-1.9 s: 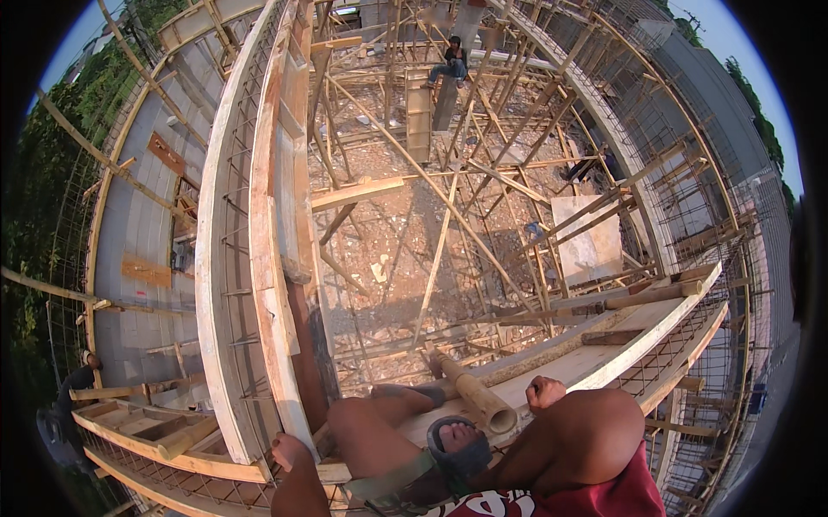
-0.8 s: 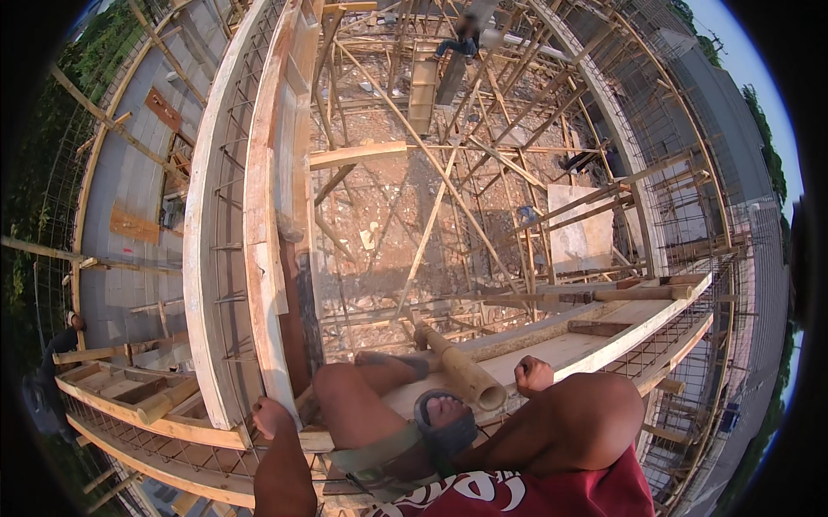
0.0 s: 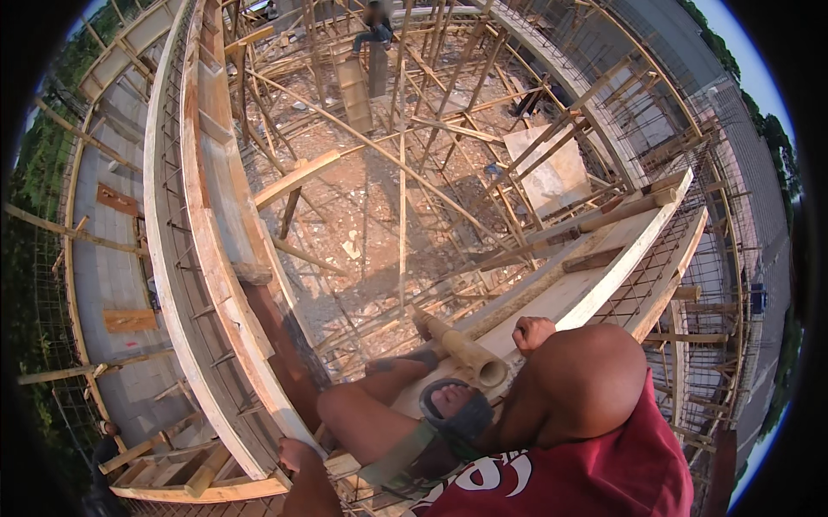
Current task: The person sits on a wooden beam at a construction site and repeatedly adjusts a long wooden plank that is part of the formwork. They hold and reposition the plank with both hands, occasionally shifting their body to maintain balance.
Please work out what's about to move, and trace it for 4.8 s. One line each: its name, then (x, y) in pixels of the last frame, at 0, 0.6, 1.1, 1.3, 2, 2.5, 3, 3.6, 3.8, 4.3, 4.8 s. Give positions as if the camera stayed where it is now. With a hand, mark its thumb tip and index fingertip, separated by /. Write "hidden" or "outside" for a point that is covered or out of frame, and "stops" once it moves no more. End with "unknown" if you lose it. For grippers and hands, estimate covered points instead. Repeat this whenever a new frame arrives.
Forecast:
right hand: (520, 333)/(525, 335) (523, 333)/(526, 334) (521, 334)/(525, 335) (522, 333)/(526, 334) (522, 334)/(527, 335) (523, 334)/(528, 335) (522, 333)/(528, 335) (480, 318)/(491, 275) (398, 221)/(426, 155) (377, 175)/(369, 104) (520, 349)/(521, 333)

